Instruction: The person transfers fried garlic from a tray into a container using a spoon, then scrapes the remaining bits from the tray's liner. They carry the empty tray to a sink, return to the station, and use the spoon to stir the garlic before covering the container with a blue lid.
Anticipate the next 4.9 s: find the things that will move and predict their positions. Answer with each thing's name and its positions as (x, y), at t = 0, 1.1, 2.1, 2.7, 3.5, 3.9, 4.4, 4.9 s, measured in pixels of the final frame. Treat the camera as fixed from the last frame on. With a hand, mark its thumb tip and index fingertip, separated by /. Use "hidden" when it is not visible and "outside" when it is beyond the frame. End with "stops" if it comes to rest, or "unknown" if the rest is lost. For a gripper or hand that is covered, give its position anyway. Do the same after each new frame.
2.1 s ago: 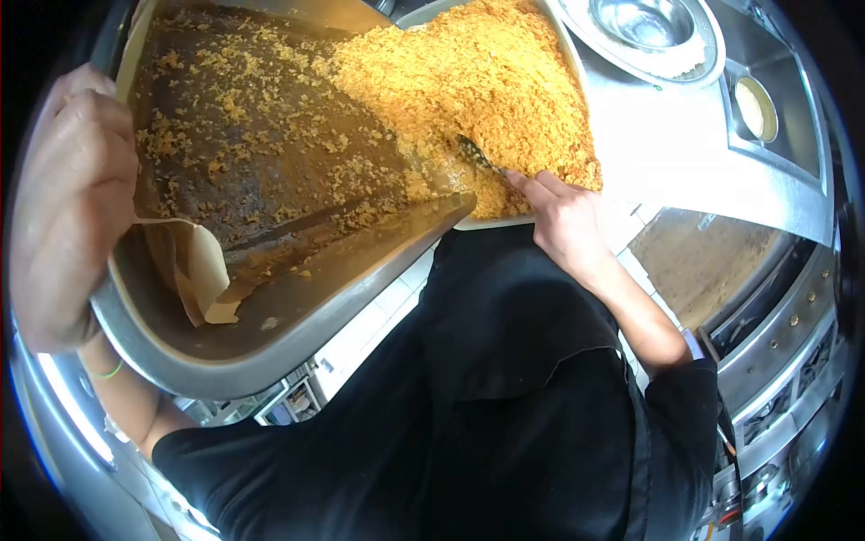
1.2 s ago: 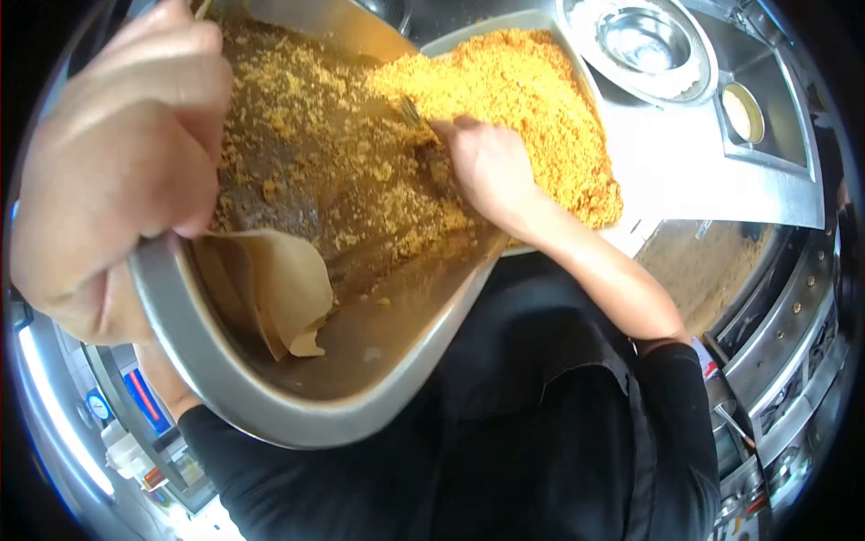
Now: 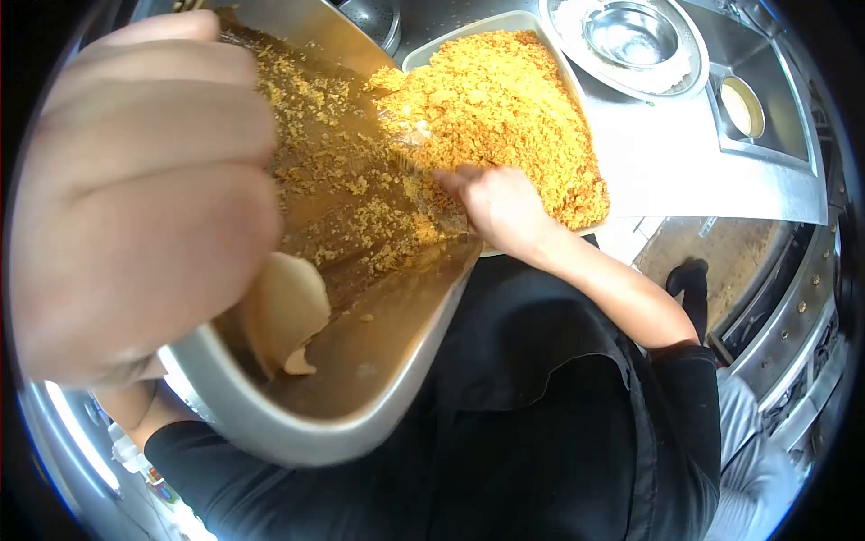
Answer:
large rectangular steel tray: (331, 223) (320, 152) (362, 209) (323, 232) (327, 224) (339, 232) (337, 201) (368, 238)
brown parchment liner: (338, 183) (330, 116) (370, 173) (329, 195) (337, 203) (343, 213) (343, 172) (373, 212)
metal spoon: (427, 172) (470, 101) (427, 115) (434, 94) (463, 169) (494, 172) (456, 173) (466, 176)
left hand: (234, 318)/(202, 231) (170, 274)/(133, 158) (234, 320)/(195, 238) (228, 341)/(180, 233) (170, 241)/(172, 209) (220, 279)/(223, 242) (241, 303)/(224, 240) (279, 320)/(283, 272)
right hand: (473, 196)/(441, 170) (525, 127)/(489, 98) (469, 129)/(444, 112) (476, 125)/(457, 96) (512, 196)/(483, 172) (538, 201)/(514, 172) (521, 209)/(481, 179) (525, 208)/(490, 177)

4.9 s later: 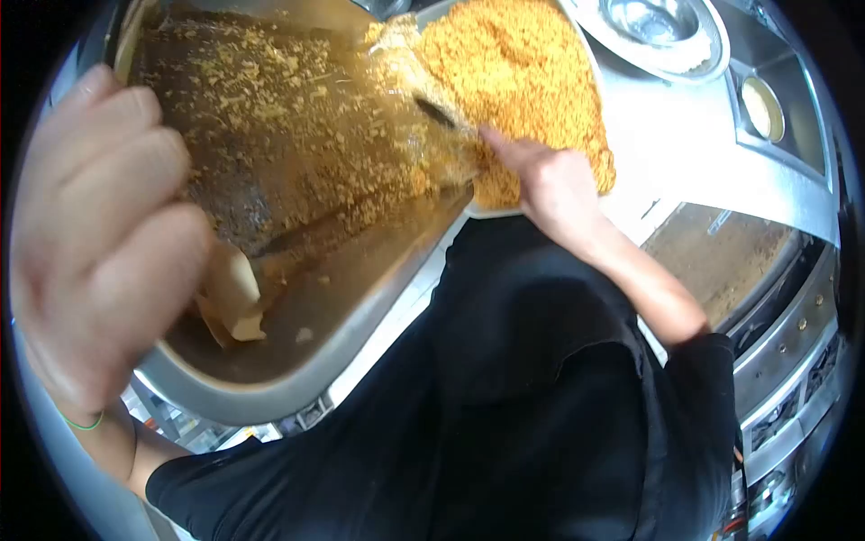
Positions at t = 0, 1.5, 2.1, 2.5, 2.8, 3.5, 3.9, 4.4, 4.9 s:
large rectangular steel tray: (277, 176) (103, 225) (40, 306) hidden (81, 247) (201, 180) (246, 221) (165, 168) (226, 195)
brown parchment liner: (284, 135) (182, 155) (180, 178) (172, 137) (167, 164) (220, 134) (248, 159) (211, 133) (282, 187)
metal spoon: (459, 124) (411, 17) (415, 38) (439, 15) (403, 51) (506, 62) (460, 189) (542, 92) (520, 32)
left hand: (154, 299)/(136, 229) (129, 407)/(89, 392) (131, 402)/(99, 382) (116, 417)/(84, 387) (130, 428)/(93, 409) (153, 393)/(109, 385) (102, 348)/(68, 332) (102, 259)/(86, 216) (151, 269)/(145, 266)
right hand: (532, 167)/(488, 127) (460, 54)/(436, 23) (449, 43)/(432, 40) (456, 5)/(466, 16) (460, 63)/(428, 52) (576, 103)/(548, 72) (534, 191)/(489, 162) (578, 132)/(558, 101) (545, 56)/(541, 65)

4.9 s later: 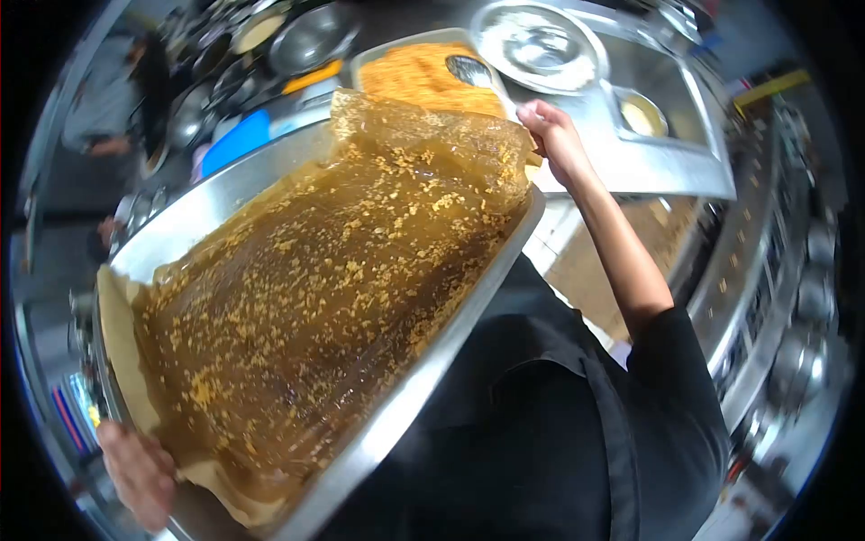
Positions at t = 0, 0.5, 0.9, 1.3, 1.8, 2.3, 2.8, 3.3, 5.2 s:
large rectangular steel tray: (318, 304) (326, 237) (449, 154) (469, 152) (459, 149) (462, 151) (444, 157) stops
brown parchment liner: (318, 291) (289, 263) (454, 146) (472, 146) (461, 146) (450, 155) (459, 151) (454, 152) (668, 14)
metal spoon: (497, 91) (650, 200) (623, 129) (579, 98) (568, 107) (485, 131) (513, 104) (516, 123) (693, 5)
left hand: (164, 466)/(153, 465) (272, 353)/(261, 351) (399, 216)/(385, 211) (394, 216)/(398, 214) (388, 212)/(386, 214) (384, 190)/(399, 182) (367, 150)/(368, 138) (355, 131)/(340, 122) outside
right hand: (522, 109)/(520, 117) (648, 217)/(639, 215) (618, 139)/(613, 152) (579, 107)/(587, 108) (570, 119)/(578, 115) (512, 139)/(512, 132) (532, 120)/(536, 118) (539, 140)/(540, 134) (695, 13)/(697, 12)

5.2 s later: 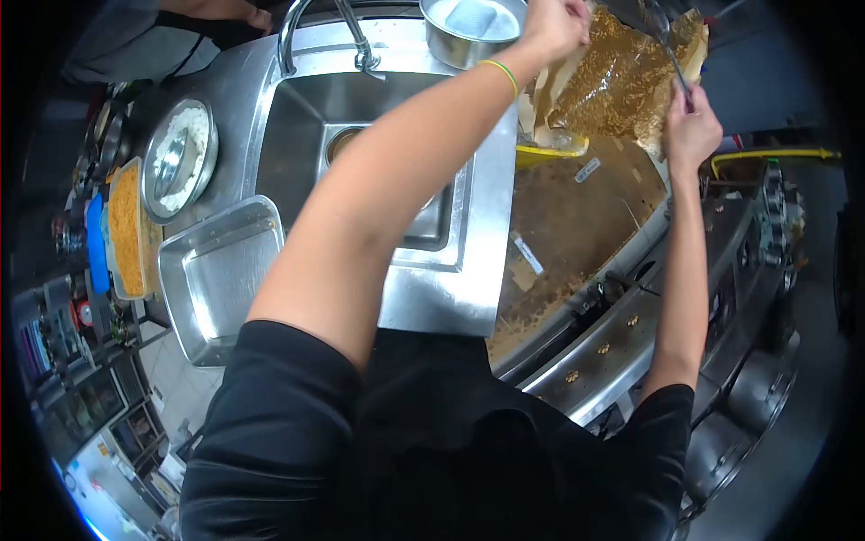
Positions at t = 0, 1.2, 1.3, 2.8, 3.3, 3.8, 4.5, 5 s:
metal spoon: (674, 61) (306, 207) (311, 215) (136, 368) hidden hidden hidden hidden
white bowl of noodles: hidden hidden hidden (44, 247) (68, 192) (54, 204) (90, 351) (144, 458)
left hand: outside/(559, 0) (167, 348)/(166, 339) (165, 335)/(172, 324) (136, 363)/(137, 368) (161, 397)/(162, 400) (155, 388)/(156, 392) (193, 385)/(195, 387) (195, 372)/(193, 369)
right hand: (675, 79)/(682, 77) (315, 226)/(316, 241) (317, 232)/(320, 245) (55, 245)/(56, 241) (78, 189)/(80, 191) (66, 194)/(67, 194) (95, 326)/(97, 325) (140, 440)/(142, 440)

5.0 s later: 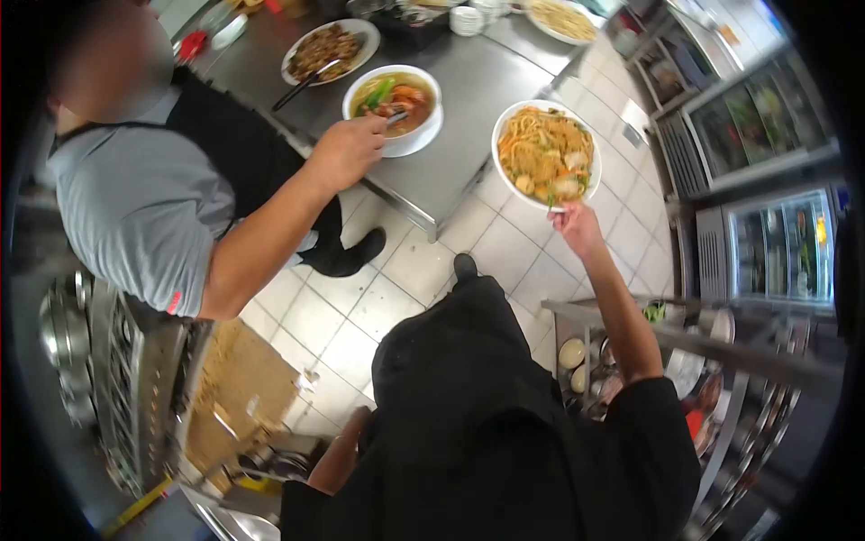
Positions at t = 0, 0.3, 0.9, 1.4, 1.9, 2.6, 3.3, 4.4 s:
large rectangular steel tray: (262, 534) (262, 534) (262, 534) (262, 534) (265, 534) outside (522, 371) (704, 118)
metal spoon: hidden (379, 410) (387, 457) outside outside (398, 419) hidden (612, 112)
white bowl of noodles: (546, 156) (499, 83) hidden hidden hidden (477, 72) stops
left hand: (371, 408)/(370, 416) (381, 414)/(388, 417) (392, 454)/(395, 451) outside outside/(345, 538) (395, 419)/(390, 413) unknown
right hand: (562, 203)/(556, 201) (519, 127)/(513, 122) (424, 241)/(426, 238) (295, 520)/(296, 518) (255, 524)/(263, 520) (217, 528)/(224, 526) (488, 453)/(491, 441) (722, 155)/(718, 154)

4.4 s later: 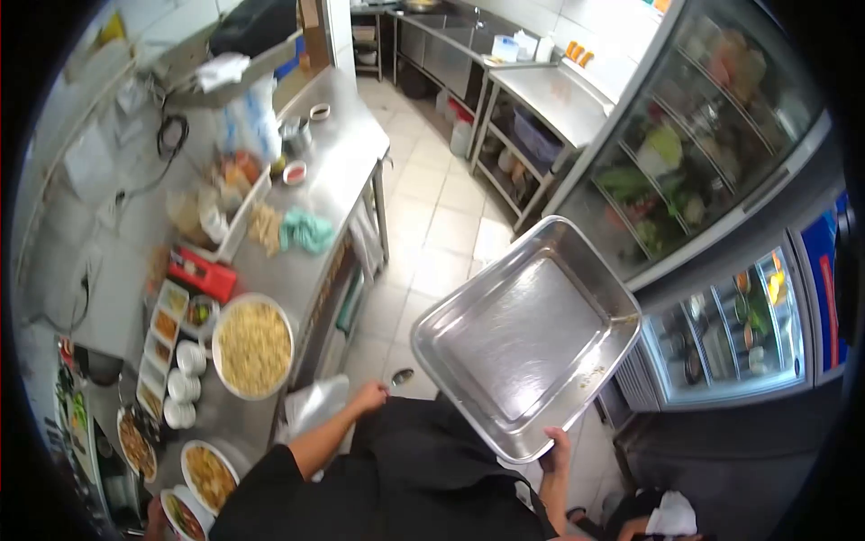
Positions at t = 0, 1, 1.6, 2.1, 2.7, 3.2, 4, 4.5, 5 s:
large rectangular steel tray: (527, 338) (451, 50) (463, 40) (473, 65) (478, 67) (474, 61) (474, 61) hidden hidden
metal spoon: (389, 384) (393, 93) (377, 56) (385, 42) (390, 41) (381, 51) (477, 12) (520, 2) (581, 34)
left hand: (384, 391)/(387, 393) (392, 94)/(394, 96) (377, 56)/(378, 58) (385, 42)/(385, 42) (390, 41)/(391, 41) (379, 51)/(379, 52) (472, 11)/(469, 13) (516, 6)/(519, 6) (577, 18)/(577, 19)
right hand: (546, 426)/(540, 423) (483, 57)/(481, 61) (474, 38)/(474, 40) (478, 64)/(482, 68) (481, 68)/(484, 70) (484, 47)/(486, 48) (453, 27)/(453, 30) (453, 39)/(456, 45) (501, 70)/(503, 71)

